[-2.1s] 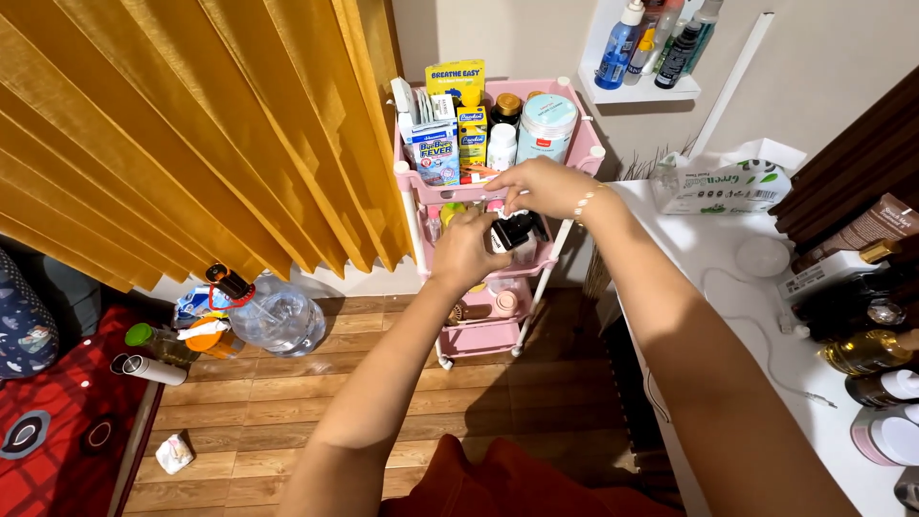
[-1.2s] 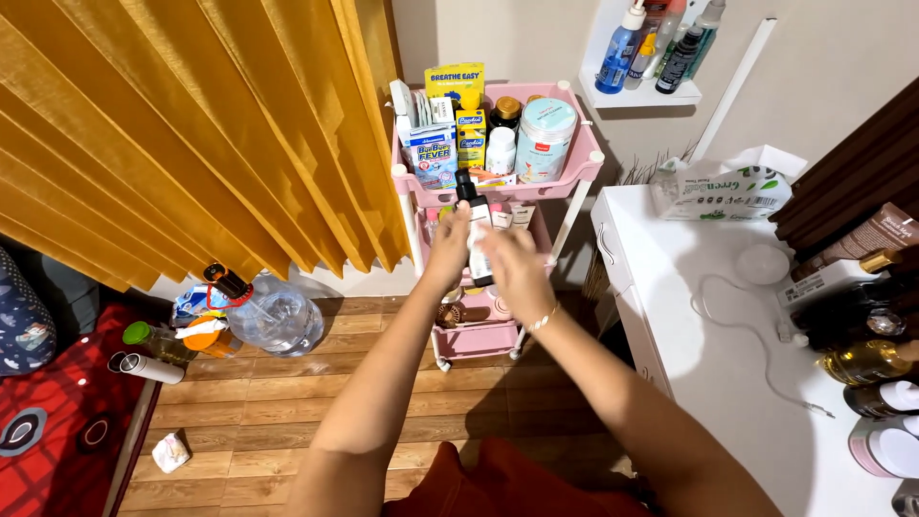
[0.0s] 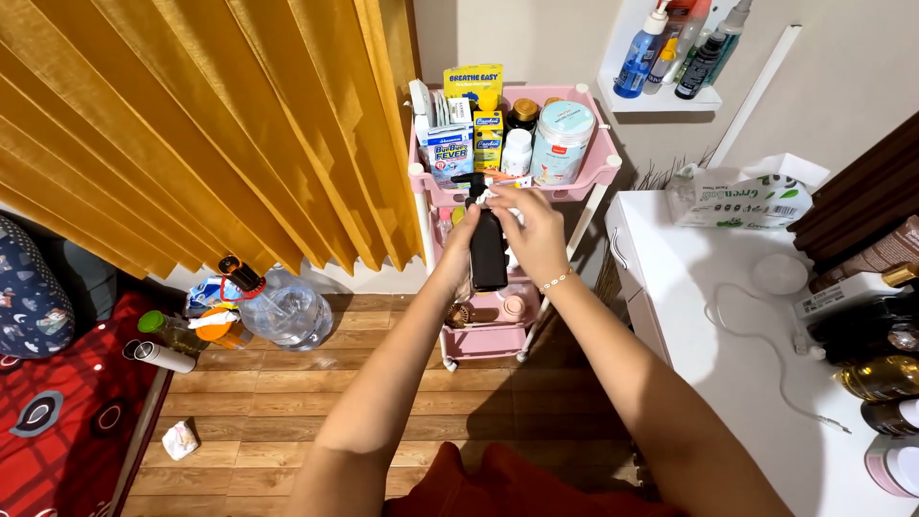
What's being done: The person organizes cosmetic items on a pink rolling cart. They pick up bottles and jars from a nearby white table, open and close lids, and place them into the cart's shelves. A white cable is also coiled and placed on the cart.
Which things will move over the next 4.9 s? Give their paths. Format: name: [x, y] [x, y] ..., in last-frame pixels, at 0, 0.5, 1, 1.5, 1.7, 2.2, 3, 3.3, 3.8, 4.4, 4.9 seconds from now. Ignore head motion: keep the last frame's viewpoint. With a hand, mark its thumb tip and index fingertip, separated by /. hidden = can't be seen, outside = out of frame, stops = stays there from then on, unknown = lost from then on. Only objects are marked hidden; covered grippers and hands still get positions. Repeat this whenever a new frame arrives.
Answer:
black pump bottle with white label: [488, 244] [473, 235] [477, 236] [473, 227] [477, 232] [476, 227] [481, 230] [464, 222] [481, 228] [459, 205] [461, 201]
crumpled white tissue: [487, 198] [476, 255] [478, 206] [471, 257] [482, 219] [475, 229] [491, 185] [502, 245] [490, 194] [508, 232] [490, 225]
left hand: [478, 202]/[492, 213] [467, 189]/[493, 212] [452, 202]/[486, 226] [447, 199]/[485, 210] [470, 201]/[492, 217] [459, 199]/[486, 215] [472, 202]/[490, 216] [450, 197]/[484, 203] [473, 200]/[497, 212] [448, 176]/[474, 184] [449, 177]/[469, 184]
right hand: [495, 206]/[488, 189] [489, 266]/[485, 259] [490, 214]/[480, 210] [483, 267]/[467, 267] [497, 227]/[486, 223] [487, 235]/[479, 228] [501, 195]/[496, 178] [486, 246]/[482, 238] [499, 202]/[497, 192] [493, 229]/[486, 211] [491, 239]/[475, 230]

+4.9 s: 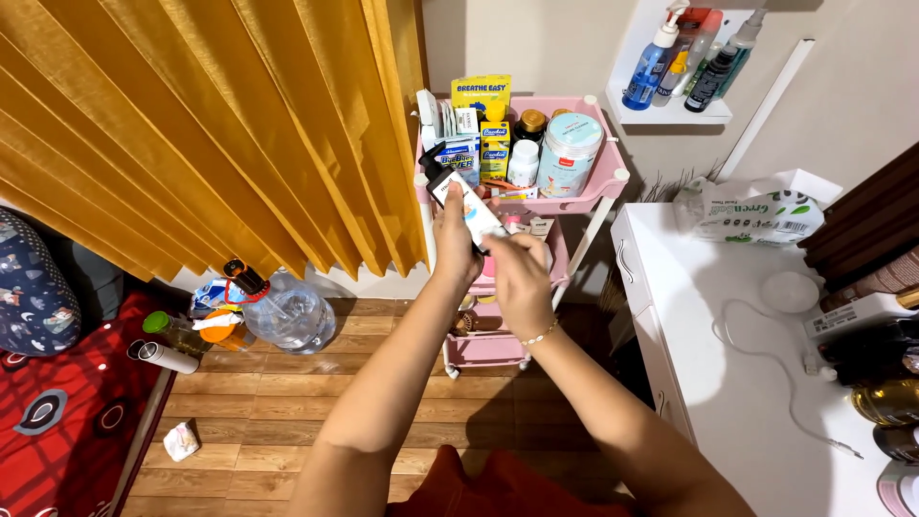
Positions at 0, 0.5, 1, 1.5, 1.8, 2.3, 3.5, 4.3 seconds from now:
black pump bottle with white label: [468, 210] [475, 207] [482, 213] [486, 214] [481, 210] [467, 218] [471, 225] [503, 249]
crumpled white tissue: [497, 236] [515, 240] [508, 266] [509, 274] [525, 268] [517, 232] [505, 267] [524, 204]
left hand: [457, 185]/[477, 193] [459, 178]/[480, 180] [473, 183]/[486, 186] [465, 188]/[470, 192] [461, 182]/[470, 188] [447, 199]/[469, 202] [444, 201]/[467, 204] [519, 233]/[498, 230]
right hand: [498, 250]/[482, 240] [519, 238]/[530, 208] [504, 255]/[507, 238] [502, 261]/[501, 258] [524, 259]/[527, 254] [514, 247]/[536, 221] [502, 268]/[503, 263] [523, 206]/[515, 195]

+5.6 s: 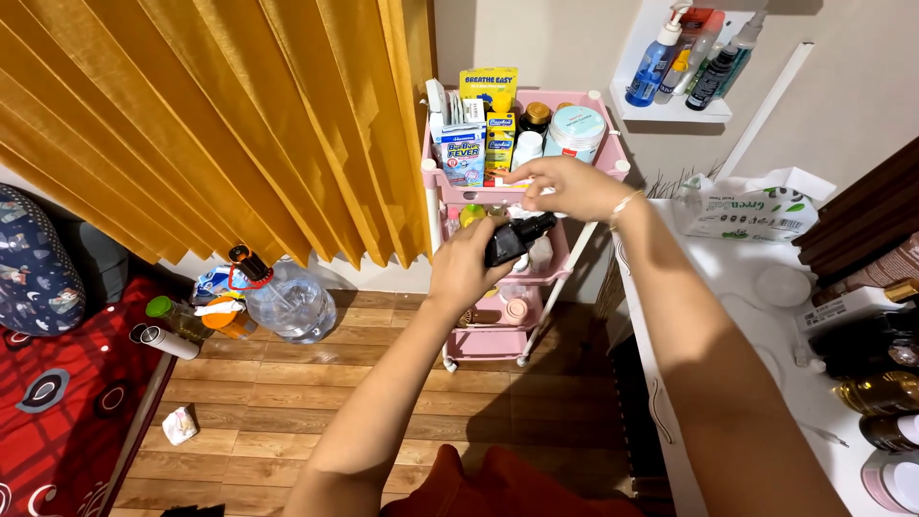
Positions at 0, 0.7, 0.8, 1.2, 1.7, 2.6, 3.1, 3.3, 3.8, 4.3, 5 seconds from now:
black pump bottle with white label: [508, 241] [493, 227] [491, 229] [490, 234] [491, 241] [453, 247] [464, 266] [467, 273] [475, 275] [478, 264] [470, 260]
crumpled white tissue: [526, 203] [533, 226] [530, 228] [527, 226] [527, 198] [550, 229] [518, 259] [518, 250] [504, 259] stops
left hand: [511, 265]/[504, 223] [506, 247]/[484, 211] [504, 249]/[483, 214] [502, 254]/[481, 221] [503, 260]/[483, 224] [467, 249]/[452, 221] [478, 278]/[462, 250] [484, 287]/[470, 260] [487, 291]/[476, 260] [480, 282]/[471, 253] [473, 271]/[460, 251]
right hand: [531, 204]/[506, 178] [536, 208]/[541, 186] [532, 211]/[546, 185] [524, 226]/[543, 192] [535, 200]/[538, 182] [546, 224]/[551, 206] [518, 239]/[504, 228] [500, 263]/[492, 227] [493, 266]/[481, 253] [488, 249]/[476, 242] [494, 263]/[489, 250]

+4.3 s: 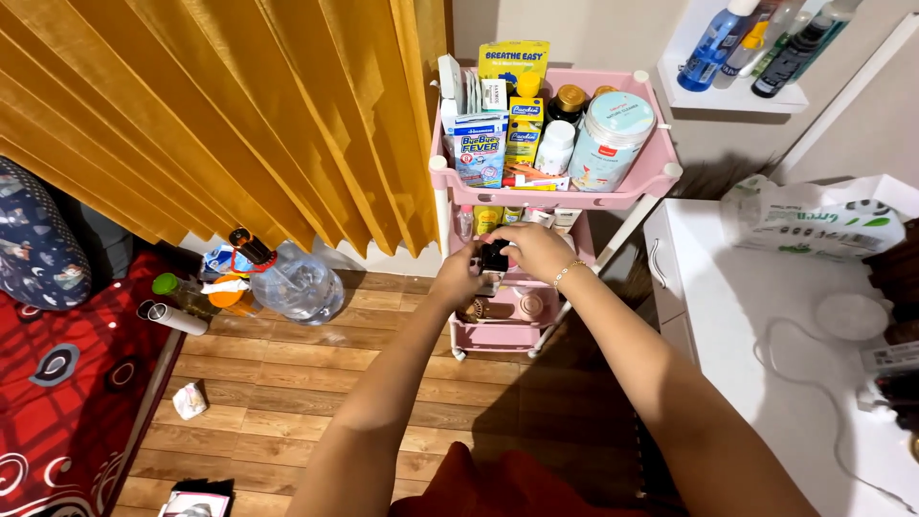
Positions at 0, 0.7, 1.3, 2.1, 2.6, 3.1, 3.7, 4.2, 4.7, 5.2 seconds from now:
black pump bottle with white label: [491, 263] [485, 254] [478, 255] [478, 245] [477, 240] [476, 236] [477, 242] [494, 239] stops
crumpled white tissue: [518, 258] [516, 254] [498, 254] [497, 245] [496, 242] [497, 243] [509, 246] [516, 256] [530, 264] [562, 287]
left hand: [493, 282]/[484, 248] [486, 266]/[473, 243] [476, 266]/[466, 250] [475, 257]/[468, 245] [479, 254]/[468, 237] [479, 254]/[470, 236] [471, 259]/[460, 230] [480, 263]/[474, 242] [485, 258]/[488, 255] [518, 266]/[514, 267]
right hand: [503, 249]/[491, 240] [510, 258]/[505, 244] [487, 265]/[486, 240] [488, 254]/[487, 229] [487, 248]/[487, 224] [490, 249]/[488, 234] [502, 254]/[502, 234] [506, 267]/[509, 245] [527, 271]/[524, 254] [562, 283]/[554, 272]

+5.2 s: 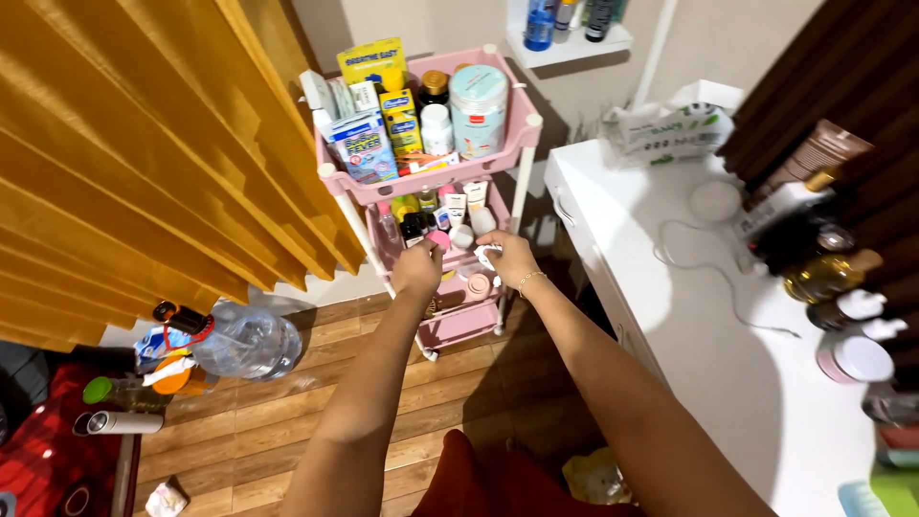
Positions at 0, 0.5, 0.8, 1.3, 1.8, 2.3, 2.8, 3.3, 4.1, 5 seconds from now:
crumpled white tissue: [487, 256] [544, 246] [621, 233] hidden hidden hidden hidden [665, 228] [546, 242] [501, 221]
white charging cable: [718, 271] [718, 271] [718, 271] [718, 271] [718, 271] [668, 261] [678, 262] [652, 254] [558, 188] [457, 193]
left hand: [439, 248]/[437, 251] [504, 231]/[498, 242] [554, 235]/[548, 247] [610, 235]/[601, 243] [645, 235]/[639, 240] [649, 255]/[655, 243] [660, 252]/[657, 254] [672, 218]/[669, 222] [548, 161]/[544, 172] [433, 188]/[436, 193]
right hand: [485, 252]/[475, 244] [550, 236]/[541, 232] [615, 231]/[614, 226] [667, 249]/[683, 241] [681, 259]/[687, 255] [681, 271]/[685, 261] [693, 268]/[697, 264] [646, 229]/[661, 231] [547, 203]/[552, 231] [517, 207]/[515, 199]

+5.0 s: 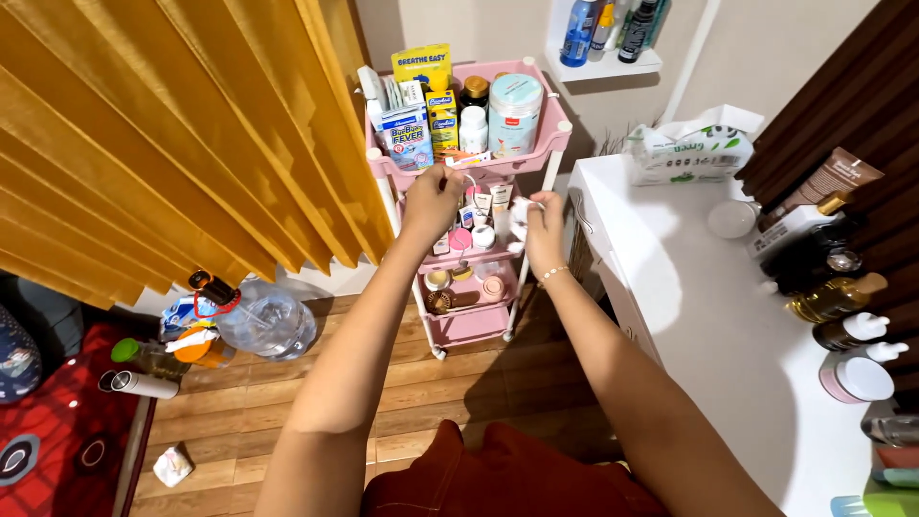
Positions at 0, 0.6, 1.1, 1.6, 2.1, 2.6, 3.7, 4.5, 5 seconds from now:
crumpled white tissue: [520, 218] [493, 219] [478, 277] [482, 277] [511, 223] hidden [474, 276] [483, 284] [479, 272]
white charging cable: [481, 187] [445, 191] [437, 223] [452, 205] [461, 239] [445, 226] [420, 267] [410, 269] [423, 277]
left hand: [459, 179]/[462, 185] [448, 186]/[451, 186] [418, 151]/[423, 150] [449, 163]/[454, 166] [455, 198]/[458, 199] [446, 189]/[458, 191] [367, 211]/[364, 213] [372, 220]/[350, 198] [371, 233]/[376, 207]
right hand: [535, 206]/[534, 199] [471, 209]/[467, 243] [463, 267]/[478, 282] [463, 290]/[475, 282] [500, 222]/[495, 204] [466, 238]/[454, 224] [471, 262]/[472, 264] [473, 258]/[468, 275] [484, 248]/[472, 255]

